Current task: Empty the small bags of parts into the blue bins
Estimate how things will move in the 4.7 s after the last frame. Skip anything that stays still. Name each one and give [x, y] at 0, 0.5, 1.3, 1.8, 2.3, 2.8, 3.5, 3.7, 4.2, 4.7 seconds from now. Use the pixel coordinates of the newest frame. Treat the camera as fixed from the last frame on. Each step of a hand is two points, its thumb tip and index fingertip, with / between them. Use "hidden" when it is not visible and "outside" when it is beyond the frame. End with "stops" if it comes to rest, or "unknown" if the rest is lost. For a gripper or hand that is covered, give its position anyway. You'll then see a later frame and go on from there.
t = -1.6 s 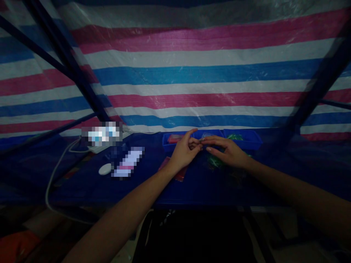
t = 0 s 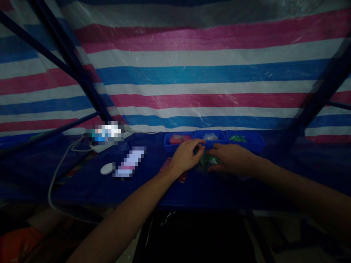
small clear parts bag: hidden [210, 146] [207, 145] [207, 143] [211, 143] [207, 144] [206, 144] [207, 144] [207, 142] [223, 132]
left hand: [204, 148]/[208, 144] [211, 154]/[211, 141] [206, 151]/[207, 140] [206, 148]/[205, 140] [210, 148]/[212, 144] [205, 147]/[204, 144] [206, 146]/[209, 144] [205, 145]/[208, 144] [204, 149]/[207, 148] [213, 166]/[215, 155]

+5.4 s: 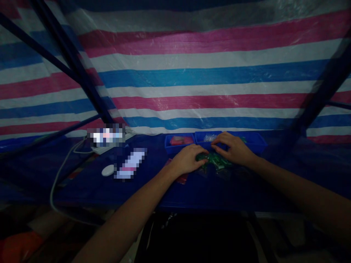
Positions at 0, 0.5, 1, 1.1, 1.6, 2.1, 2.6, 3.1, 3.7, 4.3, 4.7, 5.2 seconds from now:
left hand: [207, 160]/[210, 155] [208, 162]/[210, 156] [204, 159]/[209, 156] [204, 155]/[209, 153] [206, 153]/[206, 144] [207, 154]/[206, 146] [207, 154]/[207, 145] [206, 148]/[205, 141] [206, 149]/[206, 140] [206, 150]/[206, 139] [207, 154]/[208, 143] [206, 152]/[206, 143]
right hand: [214, 147]/[213, 147] [213, 149]/[212, 149] [213, 147]/[212, 147] [213, 148]/[210, 145] [210, 152]/[208, 145] [209, 155]/[209, 146] [210, 154]/[208, 145] [210, 148]/[210, 142] [210, 149]/[210, 147] [209, 152]/[209, 146] [210, 156]/[207, 147] [210, 150]/[210, 143]

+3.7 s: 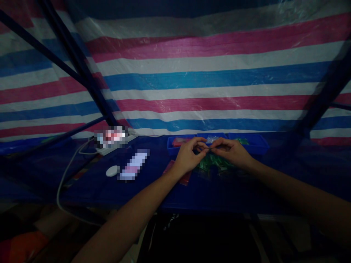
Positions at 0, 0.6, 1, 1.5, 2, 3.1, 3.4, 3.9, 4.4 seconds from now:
small bag of green parts: hidden hidden hidden hidden hidden [206, 159] [206, 159] [204, 155] [210, 149]
small clear parts bag: [210, 147] [209, 148] [211, 149] [210, 147] [211, 148] [213, 140] [211, 140] [211, 140] hidden
left hand: [208, 151]/[208, 141] [208, 151]/[208, 141] [209, 156]/[210, 145] [208, 153]/[208, 145] [210, 152]/[211, 146] [214, 166]/[215, 152] [214, 166]/[215, 158] [204, 156]/[212, 148] [209, 151]/[210, 141]
right hand: [212, 151]/[212, 148] [211, 153]/[211, 147] [212, 157]/[210, 148] [212, 151]/[212, 145] [211, 149]/[212, 146] [218, 145]/[216, 142] [218, 144]/[216, 144] [217, 145]/[214, 143] [212, 155]/[210, 146]

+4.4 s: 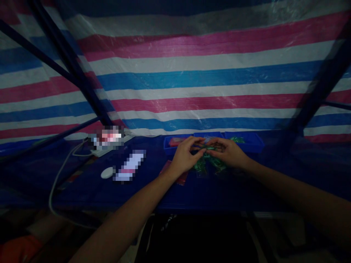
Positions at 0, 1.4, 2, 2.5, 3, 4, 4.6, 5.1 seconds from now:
small bag of green parts: [206, 149] [206, 145] [202, 145] [213, 139] [201, 146] [202, 141] [231, 130] [230, 137]
left hand: [205, 150]/[206, 140] [208, 152]/[207, 147] [205, 149]/[204, 146] [207, 151]/[204, 138] [201, 146]/[197, 132] [201, 145]/[200, 142] [209, 162]/[209, 154] [205, 158]/[206, 153]
right hand: [208, 155]/[206, 146] [210, 148]/[210, 142] [211, 144]/[211, 138] [213, 141]/[215, 139] [208, 150]/[207, 141] [210, 148]/[208, 144] [230, 128]/[230, 128] [227, 132]/[234, 138]

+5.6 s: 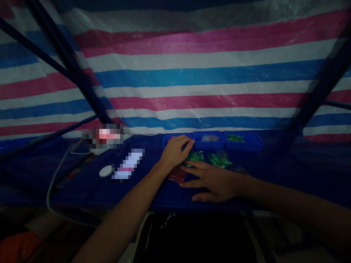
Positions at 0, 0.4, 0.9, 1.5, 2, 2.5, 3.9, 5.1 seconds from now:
pink plastic parts bag: [176, 174] [177, 172] [207, 141] [207, 138] [202, 140] [203, 137] [206, 141] [203, 140]
left hand: [195, 143]/[196, 146] [193, 139]/[195, 144] [195, 137]/[206, 151] [202, 147]/[201, 143] [198, 141]/[196, 135] [196, 139]/[191, 134] [208, 154]/[207, 146] [201, 145]/[201, 146]
right hand: [197, 200]/[181, 185] [196, 182]/[185, 175] [216, 135]/[217, 132] [213, 139]/[215, 130] [211, 139]/[213, 130] [209, 144]/[209, 133] [208, 145]/[209, 142] [212, 140]/[212, 140]

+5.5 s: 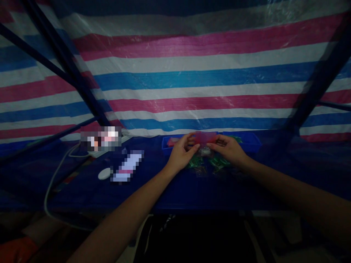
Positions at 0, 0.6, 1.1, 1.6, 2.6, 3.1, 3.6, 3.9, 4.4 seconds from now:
pink plastic parts bag: [204, 141] [199, 142] [210, 139] [200, 142] [201, 144] [205, 142] [180, 130] [176, 132] [179, 137]
left hand: [201, 146]/[199, 137] [199, 145]/[201, 143] [199, 145]/[199, 136] [199, 145]/[200, 144] [201, 148]/[203, 145] [201, 147]/[197, 139] [175, 132]/[173, 126] [173, 132]/[171, 124] [180, 139]/[184, 132]
right hand: [208, 146]/[210, 143] [209, 143]/[210, 140] [210, 141]/[210, 136] [208, 144]/[210, 136] [209, 143]/[211, 131] [214, 137]/[215, 136] [212, 138]/[212, 139] [211, 140]/[211, 141] [209, 142]/[210, 142]

